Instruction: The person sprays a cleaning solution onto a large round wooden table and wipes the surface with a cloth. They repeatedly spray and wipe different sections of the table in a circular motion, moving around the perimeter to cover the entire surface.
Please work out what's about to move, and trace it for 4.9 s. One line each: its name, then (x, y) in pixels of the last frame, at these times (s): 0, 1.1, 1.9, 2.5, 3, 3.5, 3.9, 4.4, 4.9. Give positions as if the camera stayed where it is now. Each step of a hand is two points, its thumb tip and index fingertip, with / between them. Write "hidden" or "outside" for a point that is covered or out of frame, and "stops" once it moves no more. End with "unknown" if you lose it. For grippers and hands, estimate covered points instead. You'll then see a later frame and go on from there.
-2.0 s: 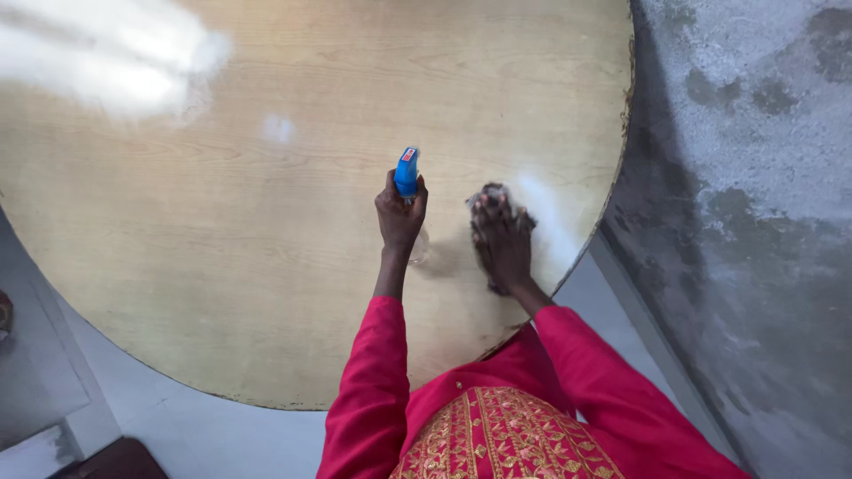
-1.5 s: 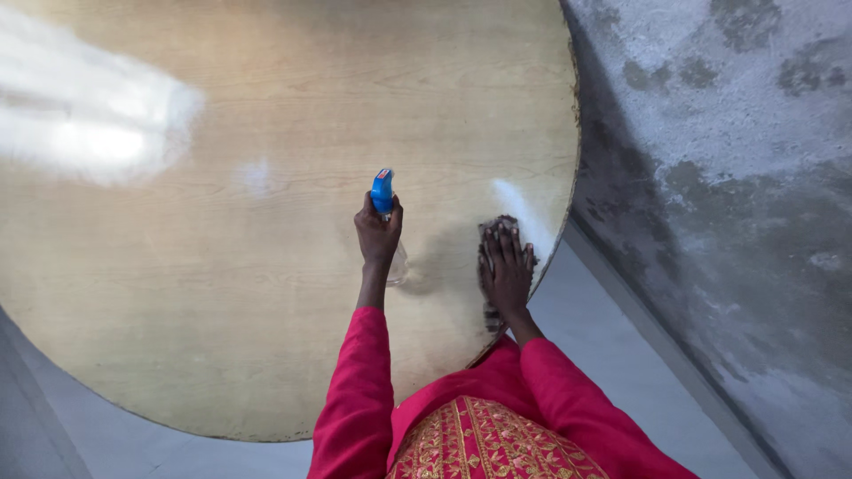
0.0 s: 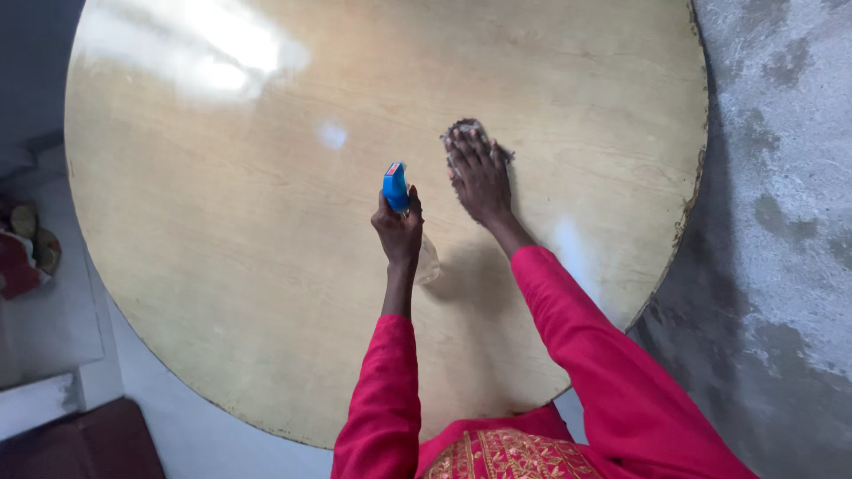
clear spray bottle with blue head: (395, 197) (305, 287) (303, 247) (287, 251) (257, 289) (237, 305) (249, 302) (181, 289) (197, 297)
brown and white patterned cloth: (474, 153) (396, 360) (444, 200) (343, 169) (316, 277) (469, 294) (395, 376) (270, 346) (283, 294)
left hand: (416, 190)/(406, 191) (313, 284)/(304, 283) (311, 247)/(302, 242) (295, 249)/(286, 244) (270, 280)/(258, 277) (252, 299)/(244, 304) (261, 299)/(253, 299) (194, 288)/(186, 287) (207, 294)/(196, 284)
right hand: (453, 172)/(451, 139) (381, 377)/(377, 348) (424, 184)/(441, 157) (326, 182)/(321, 152) (306, 293)/(295, 263) (449, 282)/(469, 258) (380, 362)/(399, 342) (252, 353)/(251, 325) (266, 299)/(266, 270)

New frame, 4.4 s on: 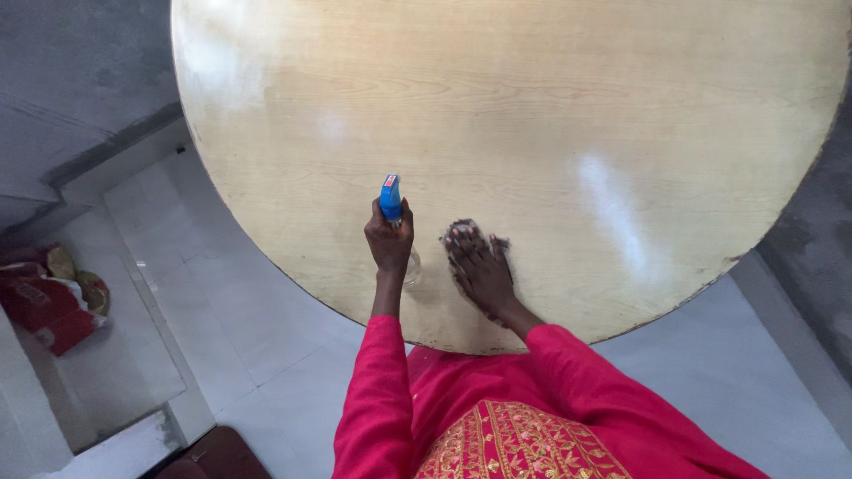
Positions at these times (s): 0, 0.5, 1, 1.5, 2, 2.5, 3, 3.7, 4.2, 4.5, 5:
clear spray bottle with blue head: (390, 206) (414, 207) (410, 205) (412, 206) (398, 200) (407, 194) (405, 192) (334, 198) (280, 179) (262, 169) (237, 161)
brown and white patterned cloth: (475, 257) (472, 204) (609, 184) (564, 305) (572, 279) (688, 211) (677, 243) (442, 282) (410, 241) (408, 228) (404, 193)
left hand: (405, 201)/(394, 203) (424, 202)/(410, 193) (421, 202)/(410, 200) (426, 204)/(414, 203) (415, 198)/(405, 205) (421, 194)/(409, 202) (419, 193)/(410, 195) (349, 196)/(343, 197) (293, 178)/(283, 171) (276, 168)/(268, 170) (254, 162)/(247, 163)
right hand: (454, 270)/(450, 240) (452, 215)/(448, 183) (586, 175)/(609, 149) (545, 297)/(566, 279) (552, 274)/(559, 246) (672, 196)/(697, 173) (667, 222)/(697, 209) (417, 279)/(440, 256) (394, 223)/(426, 211) (394, 211)/(424, 196) (387, 181)/(413, 161)

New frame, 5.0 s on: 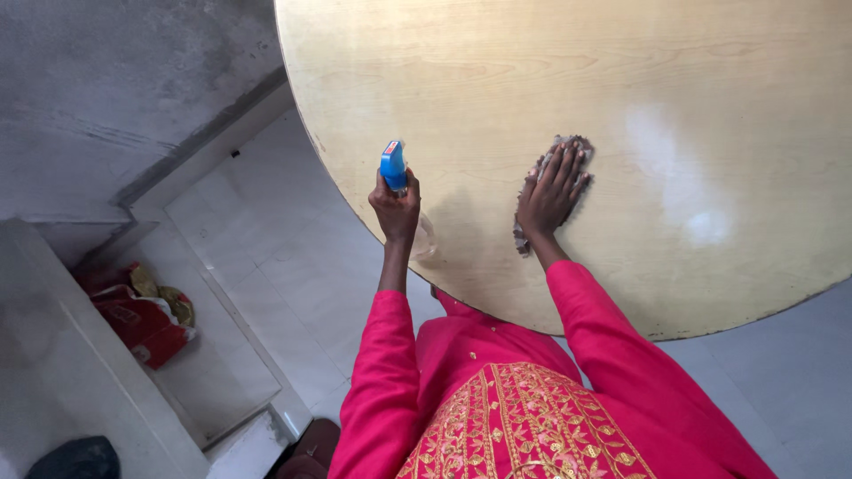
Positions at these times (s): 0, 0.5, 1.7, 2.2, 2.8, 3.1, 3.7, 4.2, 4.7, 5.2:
clear spray bottle with blue head: (393, 173) (340, 116) outside outside outside outside outside outside outside outside
brown and white patterned cloth: (555, 184) (427, 160) (369, 54) outside outside (571, 93) (430, 145) (366, 18) (518, 57) (466, 216)
left hand: (411, 172)/(402, 174) (355, 113)/(346, 115) outside outside outside outside outside outside outside outside
right hand: (534, 172)/(564, 147) (399, 154)/(427, 127) (343, 63)/(340, 31) outside outside (569, 69)/(604, 64) (417, 131)/(445, 116) (340, 20)/outside (505, 39)/(535, 21) (469, 194)/(499, 204)

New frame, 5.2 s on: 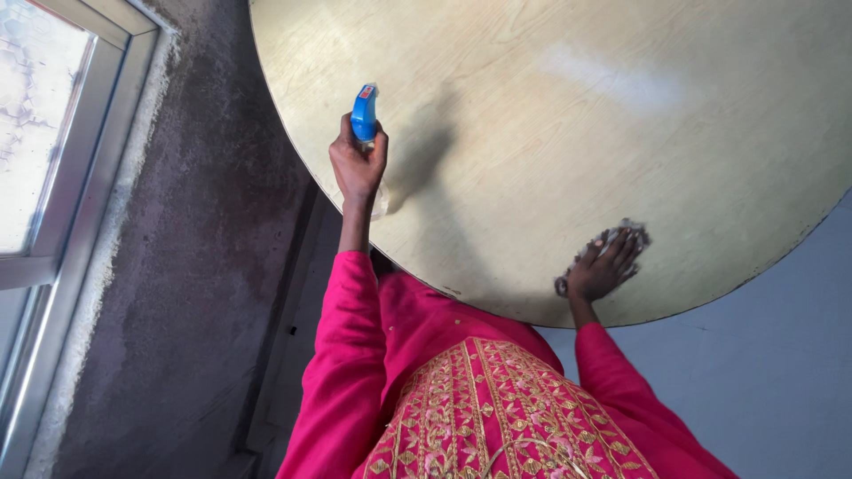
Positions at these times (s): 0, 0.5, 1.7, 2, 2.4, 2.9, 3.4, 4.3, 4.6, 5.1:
clear spray bottle with blue head: (363, 122) (294, 103) (272, 117) (321, 117) (363, 131) (365, 150) (369, 169) (279, 79) (296, 25) outside
brown and white patterned cloth: (607, 255) (410, 190) (335, 131) (390, 200) (513, 252) (606, 243) (637, 236) (354, 146) (338, 54) outside
left hand: (382, 128)/(369, 120) (312, 101)/(297, 82) (292, 112)/(276, 94) (341, 111)/(330, 99) (381, 130)/(367, 116) (388, 147)/(381, 148) (392, 168)/(387, 158) (297, 81)/(289, 79) (308, 30)/(295, 29) outside
right hand: (598, 238)/(625, 227) (383, 194)/(406, 163) (301, 151)/(297, 113) (364, 215)/(369, 190) (492, 256)/(501, 225) (586, 243)/(595, 212) (614, 224)/(639, 202) (330, 165)/(319, 134) (317, 76)/(317, 51) outside

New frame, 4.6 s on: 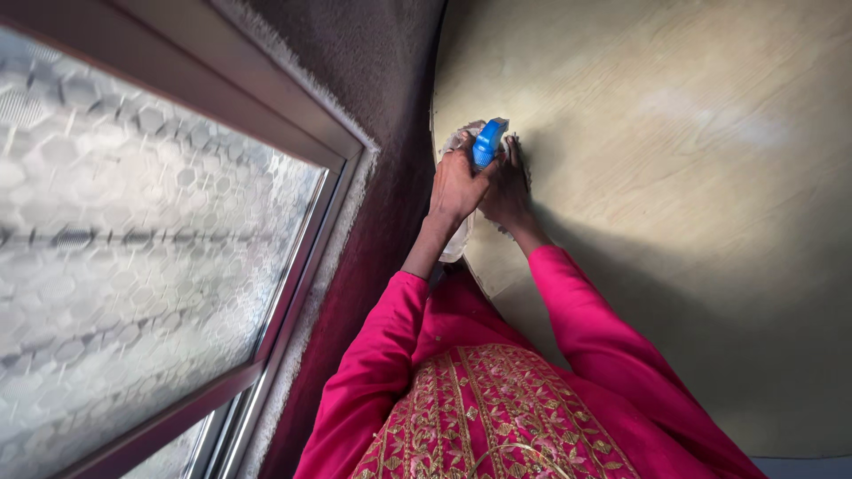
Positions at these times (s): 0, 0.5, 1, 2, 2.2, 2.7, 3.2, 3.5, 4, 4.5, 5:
clear spray bottle with blue head: (483, 152) (489, 59) outside outside outside outside outside outside outside outside outside
brown and white patterned cloth: (495, 157) (485, 67) outside outside outside outside (485, 149) (481, 123) outside outside outside
left hand: (498, 160)/(478, 152) (508, 64)/(470, 65) outside/(484, 17) outside outside outside outside outside outside/(488, 16) outside outside
right hand: (472, 176)/(474, 152) (455, 89)/(472, 60) outside outside outside outside (463, 172)/(452, 141) (455, 147)/(448, 122) (473, 13)/outside outside outside

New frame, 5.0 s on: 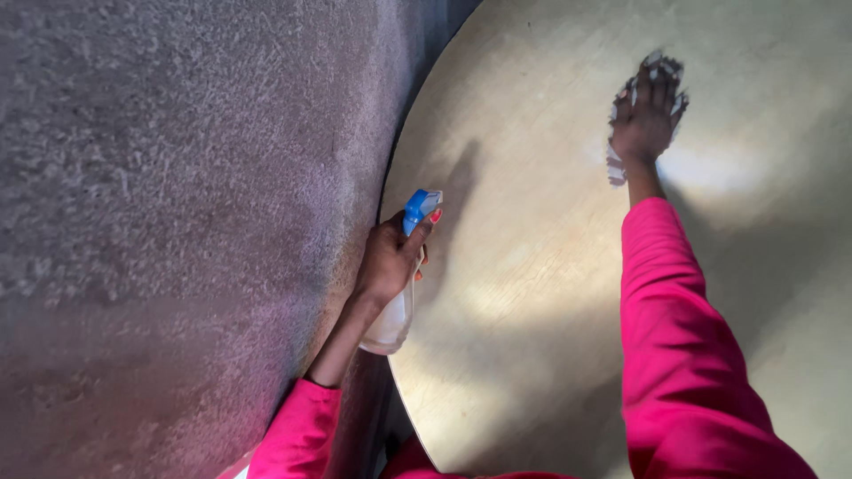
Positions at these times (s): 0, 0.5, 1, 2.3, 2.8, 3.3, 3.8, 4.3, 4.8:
clear spray bottle with blue head: (415, 217) (424, 258) (460, 332) (417, 349) (399, 344) (392, 356) (395, 346) (386, 363) (399, 417)
brown and white patterned cloth: (646, 110) (583, 229) (493, 375) (500, 198) (478, 281) (463, 450) (429, 324) (424, 239) (421, 354)
left hand: (434, 219)/(434, 223) (439, 262)/(435, 278) (475, 342)/(462, 348) (431, 354)/(419, 366) (416, 348)/(405, 366) (410, 361)/(396, 376) (411, 351)/(400, 367) (403, 371)/(394, 389) (416, 425)/(408, 431)
right hand: (625, 95)/(647, 64) (557, 224)/(569, 192) (463, 387)/(464, 356) (470, 192)/(469, 160) (457, 298)/(447, 270) (441, 474)/(426, 441) (404, 342)/(389, 311) (395, 246)/(392, 218) (399, 369)/(383, 345)

